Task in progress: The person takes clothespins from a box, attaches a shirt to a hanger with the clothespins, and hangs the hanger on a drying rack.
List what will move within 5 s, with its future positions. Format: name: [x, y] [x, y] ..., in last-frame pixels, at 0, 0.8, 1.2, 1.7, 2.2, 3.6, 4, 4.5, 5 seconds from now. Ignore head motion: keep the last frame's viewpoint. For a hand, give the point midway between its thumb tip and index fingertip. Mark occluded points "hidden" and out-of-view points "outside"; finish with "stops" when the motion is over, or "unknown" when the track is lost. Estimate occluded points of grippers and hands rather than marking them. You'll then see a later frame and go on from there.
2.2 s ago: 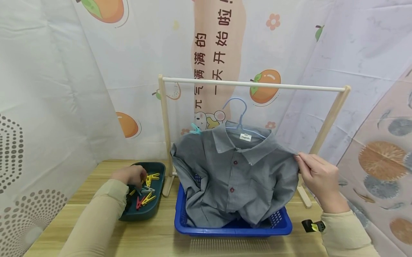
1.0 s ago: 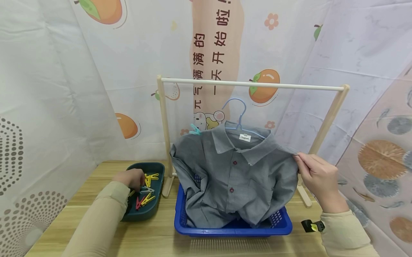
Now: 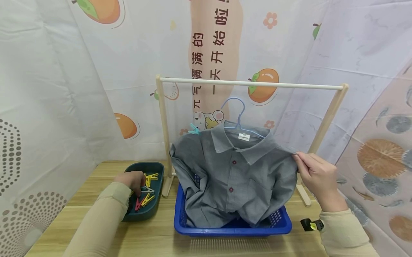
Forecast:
teal clothespin: hidden hidden hidden hidden hidden [162, 166] [168, 166] [171, 165] [176, 164]
left hand: [137, 194] [139, 191] [140, 186] [141, 180] [144, 175] [160, 170] [166, 170] [170, 168] [173, 167]

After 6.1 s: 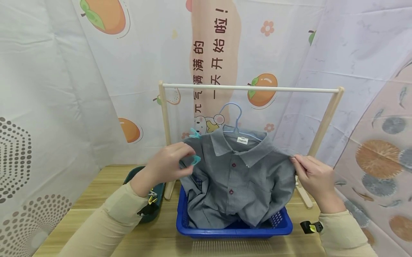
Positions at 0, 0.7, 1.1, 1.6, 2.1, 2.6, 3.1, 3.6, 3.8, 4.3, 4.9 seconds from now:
teal clothespin: [196, 160] [209, 155] [216, 154] [222, 152] [229, 150] [239, 150] [250, 151] [258, 153] [261, 154] [270, 155] [275, 155]
left hand: [191, 162] [204, 158] [211, 157] [219, 154] [226, 152] [236, 151] [247, 152] [256, 153] [260, 154] [270, 155] [276, 156]

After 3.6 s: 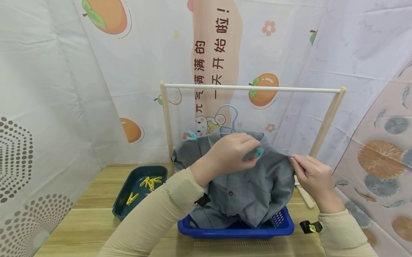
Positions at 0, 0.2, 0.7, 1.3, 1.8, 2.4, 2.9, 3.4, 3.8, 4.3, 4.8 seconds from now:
teal clothespin: [259, 153] [262, 154] [272, 155] [276, 155] [277, 155] hidden hidden hidden hidden [278, 151] [278, 150]
left hand: [257, 153] [262, 154] [272, 155] [277, 156] [277, 156] [276, 155] [274, 155] [274, 154] [276, 154] [267, 159] [248, 159]

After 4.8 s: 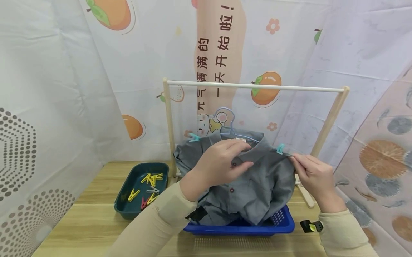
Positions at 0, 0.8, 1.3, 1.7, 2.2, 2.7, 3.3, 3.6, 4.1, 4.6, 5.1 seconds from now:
left hand: [251, 157] [227, 164] [214, 166] [204, 168] [196, 169] [190, 169] [188, 176] [187, 180] [185, 182] [187, 191] [187, 198]

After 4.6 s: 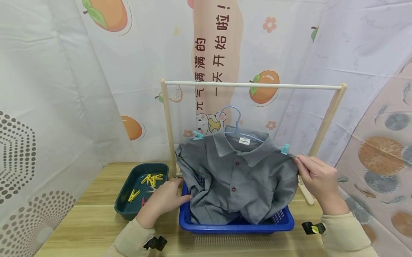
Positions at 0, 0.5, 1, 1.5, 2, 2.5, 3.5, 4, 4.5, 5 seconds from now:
grey button-up shirt: [237, 177] [237, 177] [236, 176] [233, 175] [235, 173] [236, 170] [231, 165] [229, 164] [230, 165] [229, 167]
light blue hanger: [237, 131] [237, 131] [237, 130] [233, 128] [233, 125] [234, 120] [227, 108] [225, 107] [228, 108] [224, 112]
teal clothespin: [198, 136] [199, 135] [198, 134] [196, 132] [197, 130] [198, 125] [195, 115] [193, 111] [196, 112] [193, 116]
teal clothespin: [285, 149] [284, 148] [283, 148] [279, 144] [279, 141] [280, 136] [268, 123] [264, 122] [266, 125] [261, 126]
blue plastic basket: [237, 214] [237, 214] [237, 214] [236, 214] [241, 215] [247, 215] [250, 215] stops
left hand: [186, 191] [187, 198] [183, 201] [184, 201] [189, 203] [194, 204] [199, 207] stops
right hand: [297, 159] [295, 159] [294, 158] [290, 155] [291, 152] [291, 148] [279, 137] [276, 139] [278, 141] [271, 138]

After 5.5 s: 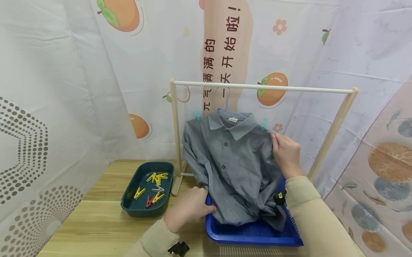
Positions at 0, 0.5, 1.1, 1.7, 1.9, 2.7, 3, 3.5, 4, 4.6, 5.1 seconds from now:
grey button-up shirt: [232, 166] [238, 166] [242, 166] stops
light blue hanger: [227, 109] [236, 108] [245, 108] [247, 107] [247, 108] [247, 108] [248, 108] [249, 108] [248, 109] stops
teal clothespin: [196, 115] [205, 112] [213, 111] [215, 110] [215, 110] [216, 110] [216, 111] stops
teal clothespin: [263, 124] [272, 124] [279, 124] [281, 124] [281, 124] [282, 124] [283, 124] [283, 124] [282, 124] [281, 125] [279, 126]
left hand: [209, 211] [208, 210] [207, 202] [219, 189] [225, 193] [244, 211] [247, 216] unknown
right hand: [274, 139] [282, 140] [290, 140] [292, 140] [292, 140] [293, 140] [294, 141] [294, 141] [294, 141] [292, 141] [289, 142]

